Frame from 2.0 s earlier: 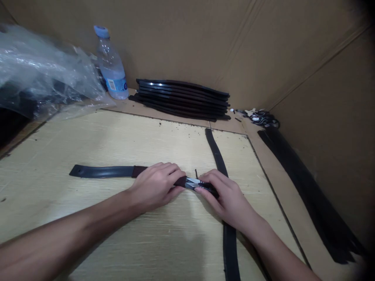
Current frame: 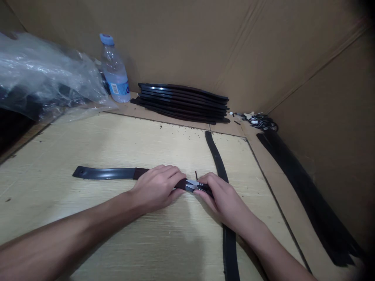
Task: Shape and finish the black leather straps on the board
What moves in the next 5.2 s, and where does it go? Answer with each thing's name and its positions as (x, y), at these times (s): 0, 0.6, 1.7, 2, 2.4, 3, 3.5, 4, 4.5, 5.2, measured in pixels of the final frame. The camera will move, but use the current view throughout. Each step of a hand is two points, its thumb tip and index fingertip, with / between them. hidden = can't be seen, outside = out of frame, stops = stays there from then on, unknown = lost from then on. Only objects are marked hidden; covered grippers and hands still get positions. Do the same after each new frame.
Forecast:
right hand: (199, 192)/(198, 188) (197, 192)/(197, 185) (199, 192)/(200, 191) (200, 192)/(201, 190) (197, 193)/(199, 191) (194, 195)/(196, 192) (198, 201)/(195, 186) (212, 200)/(201, 191) (210, 200)/(199, 192) (206, 199)/(196, 192)

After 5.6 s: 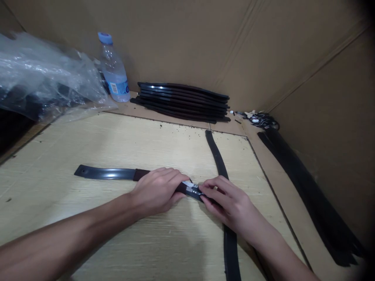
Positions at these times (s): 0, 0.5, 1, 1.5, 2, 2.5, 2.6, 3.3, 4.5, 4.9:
black strap with dark brown sleeve: (158, 180) (158, 179) (159, 180) (160, 180) (161, 180) (161, 180) (161, 179) (161, 179) (172, 181) (190, 173)
small black-handled thread snips: (198, 190) (197, 190) (195, 191) (197, 191) (197, 192) (199, 193) (202, 192) (226, 181) (221, 171) (221, 171)
left hand: (184, 193)/(188, 182) (184, 193)/(188, 181) (185, 194)/(187, 182) (186, 194)/(187, 182) (186, 196)/(188, 183) (186, 197)/(187, 187) (185, 196)/(188, 185) (187, 195)/(192, 186) (182, 188)/(190, 182) (174, 173)/(179, 162)
right hand: (207, 199)/(197, 191) (206, 200)/(197, 192) (205, 199)/(196, 190) (208, 200)/(199, 191) (207, 200)/(199, 191) (210, 200)/(201, 191) (212, 199)/(203, 190) (230, 186)/(228, 182) (205, 205)/(190, 189) (219, 194)/(209, 176)

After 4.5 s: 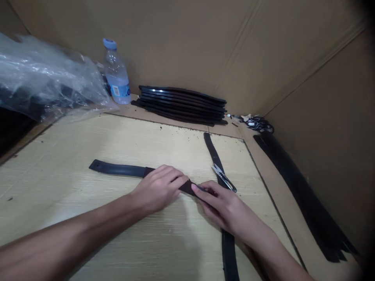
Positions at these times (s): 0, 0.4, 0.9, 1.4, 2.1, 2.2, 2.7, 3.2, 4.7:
black strap with dark brown sleeve: (172, 180) (190, 173) (196, 170) (199, 169) (198, 172) (198, 172) (198, 177) (196, 182) (197, 190)
left hand: (182, 187)/(189, 181) (174, 173)/(179, 162) (171, 169)/(171, 162) (177, 174)/(175, 160) (173, 174)/(180, 165) (172, 173)/(181, 165) (176, 174)/(179, 171) (180, 178)/(178, 178) (190, 188)/(189, 187)
right hand: (204, 203)/(190, 188) (217, 192)/(207, 175) (230, 187)/(219, 174) (228, 181)/(222, 170) (228, 185)/(219, 171) (228, 186)/(220, 172) (226, 188)/(221, 185) (219, 191)/(215, 181) (204, 194)/(200, 190)

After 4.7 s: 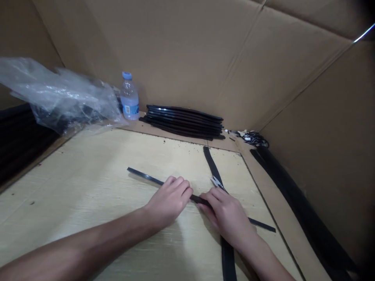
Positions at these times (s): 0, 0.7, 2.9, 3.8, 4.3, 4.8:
flat black leather strap: (224, 216) (224, 216) (224, 216) (219, 217) (220, 154) (212, 130)
small black-handled thread snips: (219, 185) (219, 185) (239, 179) hidden hidden hidden
thin black cord: (234, 223) (234, 223) (234, 223) (234, 263) (180, 231) (184, 213)
left hand: (191, 198)/(191, 197) (187, 206)/(186, 194) (157, 202)/(160, 193) (194, 179)/(192, 185) (147, 142)/(152, 137) unknown
right hand: (204, 204)/(200, 200) (219, 204)/(213, 198) (241, 175)/(242, 172) (221, 194)/(216, 196) (229, 168)/(221, 160) (205, 135)/(202, 132)

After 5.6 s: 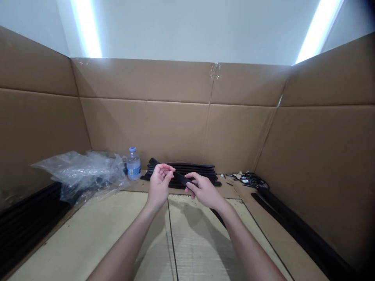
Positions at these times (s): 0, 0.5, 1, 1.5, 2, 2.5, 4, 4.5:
thin black cord: (172, 238) (177, 246) (180, 250) (179, 250) (185, 244) (193, 244) (176, 245) (175, 243)
left hand: (173, 172)/(170, 168) (176, 177)/(177, 175) (178, 180)/(179, 177) (180, 182)/(178, 182) (181, 182)/(177, 183) (180, 185)/(180, 186) (179, 181)/(178, 182) (178, 181)/(176, 182)
right hand: (188, 182)/(184, 180) (183, 187)/(183, 184) (185, 185)/(187, 192) (185, 190)/(186, 189) (185, 191)/(184, 187) (189, 183)/(189, 190) (188, 190)/(190, 182) (187, 186)/(190, 188)

